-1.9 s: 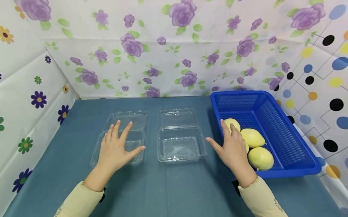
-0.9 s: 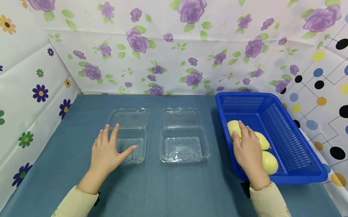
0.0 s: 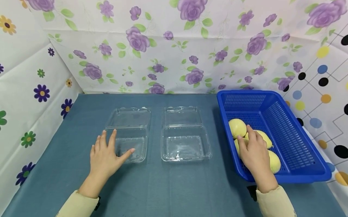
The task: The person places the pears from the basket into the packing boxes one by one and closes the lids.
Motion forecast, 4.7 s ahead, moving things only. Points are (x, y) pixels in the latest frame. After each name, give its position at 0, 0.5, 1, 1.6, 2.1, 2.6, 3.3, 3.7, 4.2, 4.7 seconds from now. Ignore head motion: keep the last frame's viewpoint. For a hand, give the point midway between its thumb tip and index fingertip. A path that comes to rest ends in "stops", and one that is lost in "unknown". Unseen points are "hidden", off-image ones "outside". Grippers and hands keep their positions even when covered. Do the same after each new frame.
left hand: (124, 139) (120, 142) (116, 143) (114, 145) (113, 147) (114, 149) stops
right hand: (240, 129) (239, 134) (241, 137) (240, 141) (239, 143) (238, 144) stops

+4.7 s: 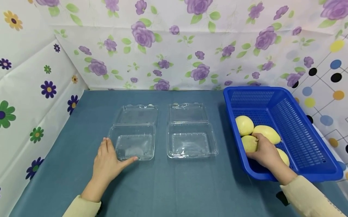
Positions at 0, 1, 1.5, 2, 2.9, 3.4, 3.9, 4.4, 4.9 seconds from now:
pale yellow pear: (250, 145) (250, 146) (251, 146) (251, 144) (253, 143) (254, 142) stops
right hand: (244, 143) (244, 144) (244, 144) (246, 143) (249, 143) (250, 142) (252, 140) stops

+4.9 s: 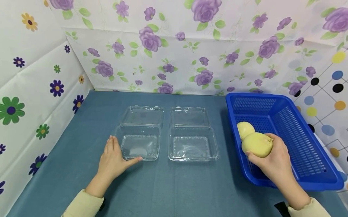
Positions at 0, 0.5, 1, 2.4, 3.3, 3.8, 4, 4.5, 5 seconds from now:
pale yellow pear: (257, 145) (253, 143) (246, 142) (226, 140) (213, 139) (201, 138) (197, 138) (189, 138) (178, 139)
right hand: (253, 143) (249, 141) (242, 139) (223, 137) (210, 137) (198, 136) (194, 136) (185, 136) (176, 136)

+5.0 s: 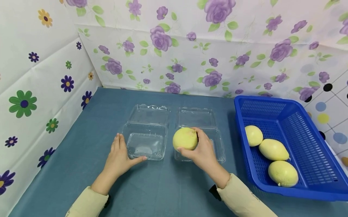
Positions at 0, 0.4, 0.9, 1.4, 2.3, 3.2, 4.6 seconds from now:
pale yellow pear: (185, 140) (179, 142) (175, 142) (169, 141) (163, 141) (156, 143) (146, 143)
right hand: (183, 137) (177, 138) (173, 139) (167, 138) (161, 139) (154, 139) (145, 139)

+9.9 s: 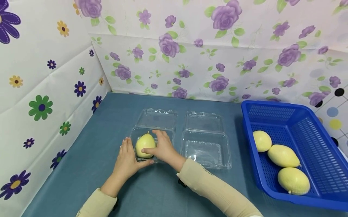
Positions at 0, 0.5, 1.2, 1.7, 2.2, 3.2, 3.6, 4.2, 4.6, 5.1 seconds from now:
right hand: (146, 138) (148, 140) (150, 141) (152, 144) (155, 146) (165, 152) (171, 150) (181, 147) (191, 143) (202, 139)

